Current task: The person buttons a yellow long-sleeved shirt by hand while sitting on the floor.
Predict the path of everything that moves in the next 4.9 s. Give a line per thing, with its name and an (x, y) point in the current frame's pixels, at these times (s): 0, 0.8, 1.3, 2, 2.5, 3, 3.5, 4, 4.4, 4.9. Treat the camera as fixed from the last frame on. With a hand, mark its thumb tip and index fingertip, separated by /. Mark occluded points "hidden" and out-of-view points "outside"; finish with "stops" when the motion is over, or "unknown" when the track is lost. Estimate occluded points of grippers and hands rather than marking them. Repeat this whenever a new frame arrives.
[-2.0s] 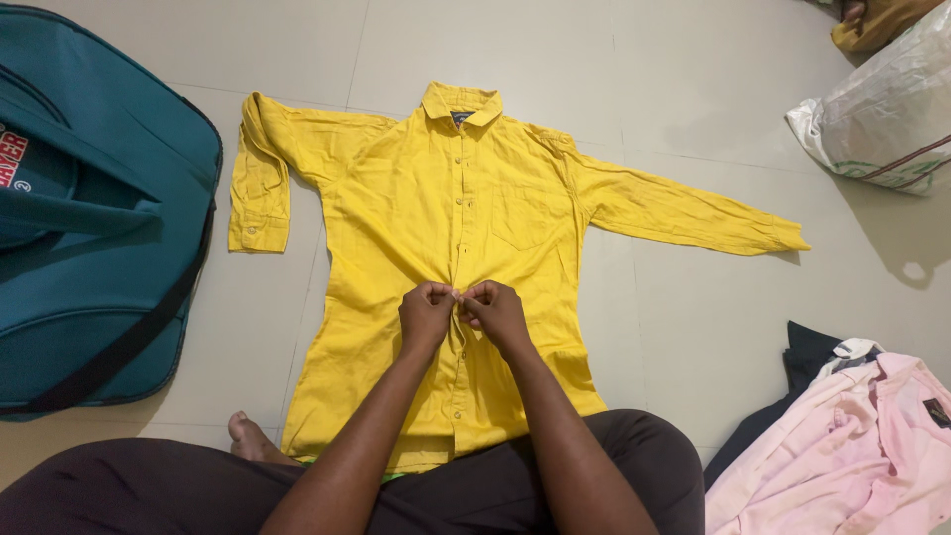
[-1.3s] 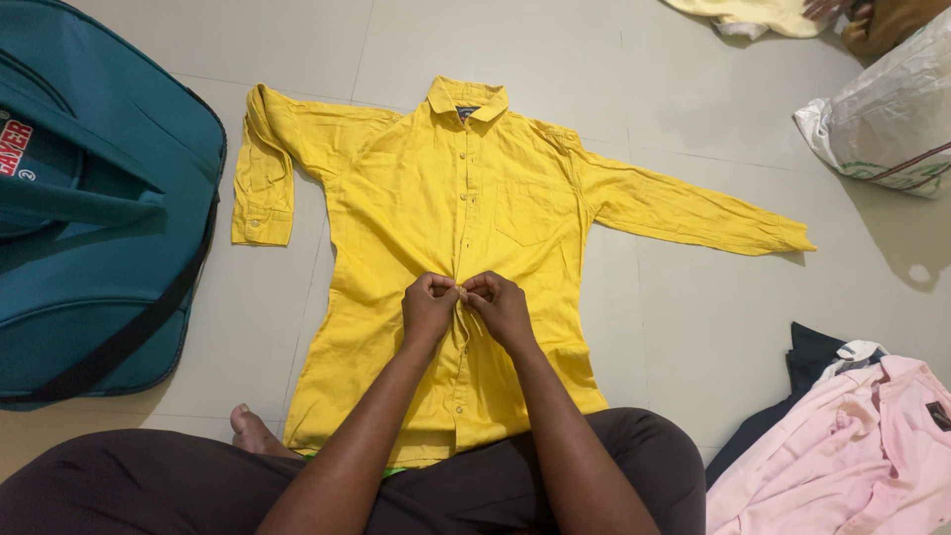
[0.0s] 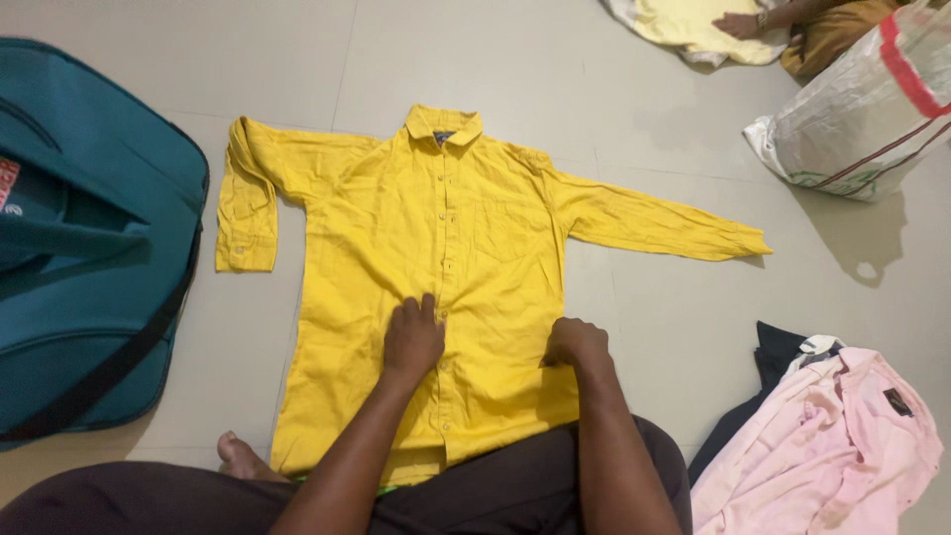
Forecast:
yellow long-sleeved shirt: (437, 276) (451, 293) (445, 296) (443, 300) (447, 300) (438, 306) (439, 306) (441, 302) stops
left hand: (444, 323)/(428, 296) (487, 383)/(483, 339) (413, 338)/(385, 284) (420, 353)/(411, 294) (399, 364)/(357, 278) (399, 336)/(371, 285) (419, 341)/(400, 291) (440, 326)/(434, 312) (444, 322)/(439, 315) (448, 320)/(443, 317)
right hand: (546, 367)/(560, 347) (511, 367)/(538, 287) (502, 339)/(528, 271) (482, 326)/(503, 273) (476, 315)/(511, 264) (474, 329)/(498, 272) (481, 322)/(495, 280) (467, 326)/(450, 319) (466, 324)/(462, 317) (457, 320)/(460, 313)

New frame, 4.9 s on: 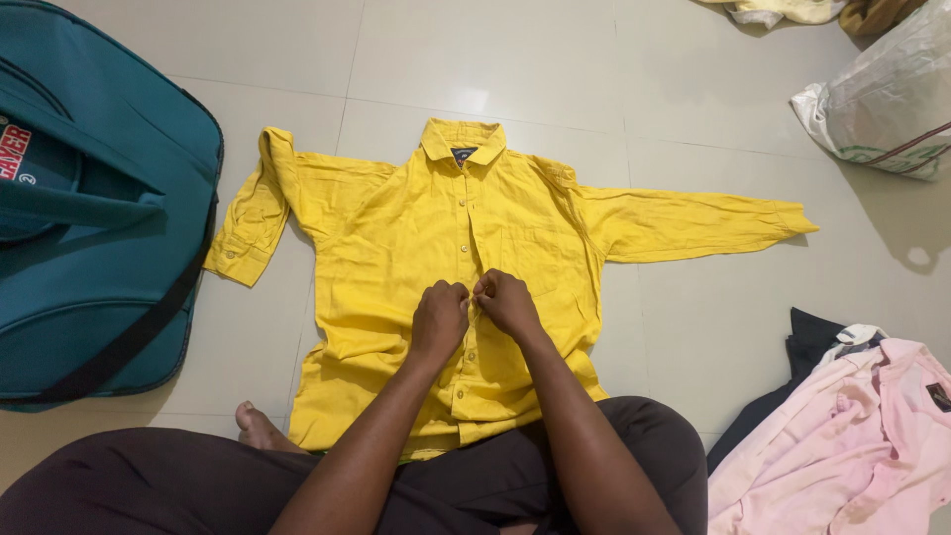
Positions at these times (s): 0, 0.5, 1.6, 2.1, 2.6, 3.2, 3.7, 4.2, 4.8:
left hand: (468, 299)/(464, 296) (460, 289)/(457, 290) (465, 297)/(456, 286) (463, 298)/(457, 288) (469, 296)/(458, 287) (462, 286)/(459, 289) (453, 285)/(458, 280) (461, 297)/(457, 290) (464, 290)/(460, 284)
right hand: (478, 299)/(481, 292) (481, 295)/(474, 291) (467, 305)/(473, 297) (466, 304)/(474, 295) (467, 289)/(476, 300) (471, 289)/(478, 302) (483, 293)/(496, 278) (484, 294)/(486, 287) (483, 291)/(482, 283)

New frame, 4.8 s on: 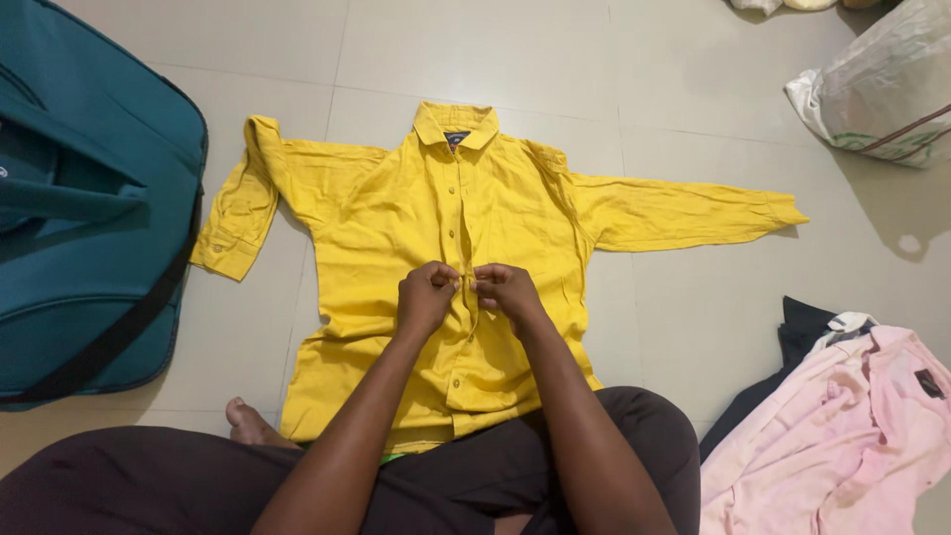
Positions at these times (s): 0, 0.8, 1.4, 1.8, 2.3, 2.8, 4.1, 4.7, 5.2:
yellow long-sleeved shirt: (453, 263) (454, 266) (455, 266) (454, 265) (452, 264) (454, 265) (453, 266) (449, 267) (465, 296)
left hand: (457, 283)/(453, 278) (459, 287)/(456, 283) (461, 288)/(455, 284) (460, 288)/(453, 284) (456, 285)/(452, 283) (460, 284)/(456, 283) (455, 283)/(453, 278) (452, 291)/(439, 279) (467, 344)/(427, 287)
right hand: (477, 285)/(475, 276) (470, 287)/(471, 287) (470, 285)/(471, 287) (470, 284)/(471, 286) (468, 283)/(469, 286) (468, 284)/(469, 283) (464, 292)/(465, 282) (532, 320)/(546, 303) (530, 342)/(553, 270)

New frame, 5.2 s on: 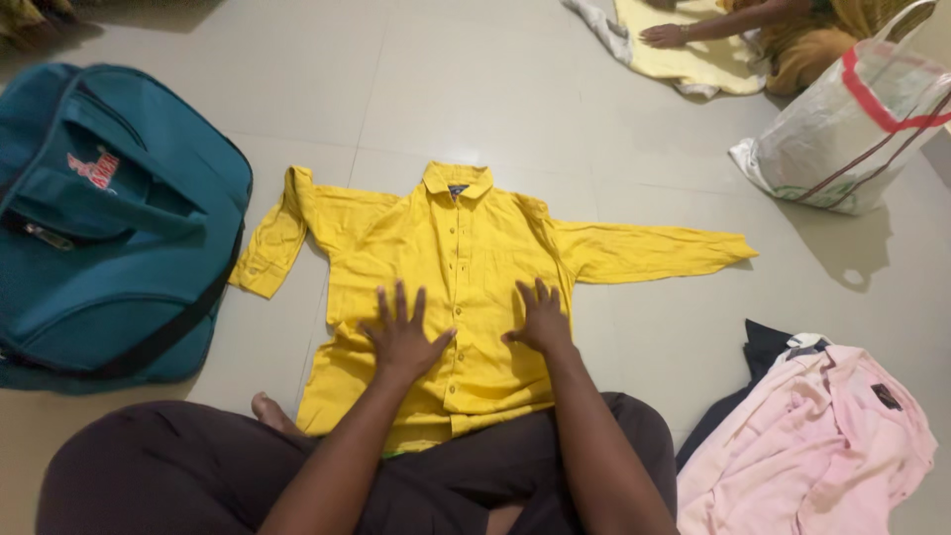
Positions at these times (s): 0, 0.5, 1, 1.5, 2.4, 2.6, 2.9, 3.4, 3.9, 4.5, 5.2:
left hand: (452, 334)/(420, 290) (423, 335)/(395, 293) (423, 299)/(414, 290) (436, 304)/(434, 304) (447, 300)/(443, 300) (445, 299)/(437, 298) (446, 302)/(432, 294) (439, 300)/(428, 294) (443, 304)/(440, 295) stops
right hand: (506, 343)/(522, 283) (502, 320)/(523, 274) (480, 297)/(485, 286) (450, 296)/(459, 294) (460, 308)/(454, 304) (456, 309)/(448, 306) (455, 312)/(447, 303) (466, 305)/(462, 295) (456, 297)/(468, 280) (452, 299)/(460, 288) (453, 304)/(455, 304)

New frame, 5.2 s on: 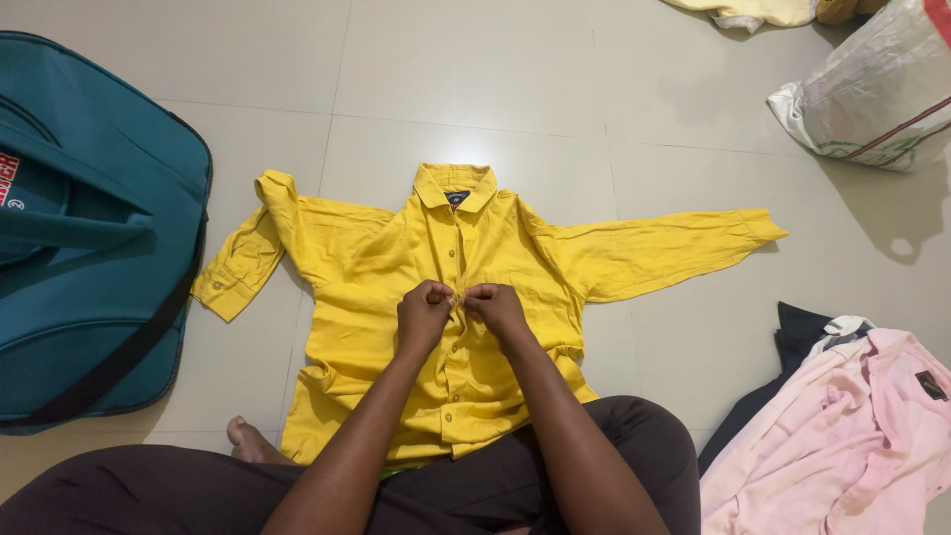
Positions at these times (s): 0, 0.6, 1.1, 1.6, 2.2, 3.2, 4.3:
left hand: (451, 299)/(448, 293) (453, 298)/(449, 294) (454, 298)/(450, 295) (452, 297)/(447, 294) (452, 296)/(448, 294) (450, 293)/(446, 292) (439, 339)/(392, 288)
right hand: (464, 300)/(466, 298) (463, 296)/(465, 297) (464, 294)/(464, 298) (464, 293)/(463, 296) (462, 295)/(462, 296) (456, 298)/(461, 300) (498, 322)/(540, 259)

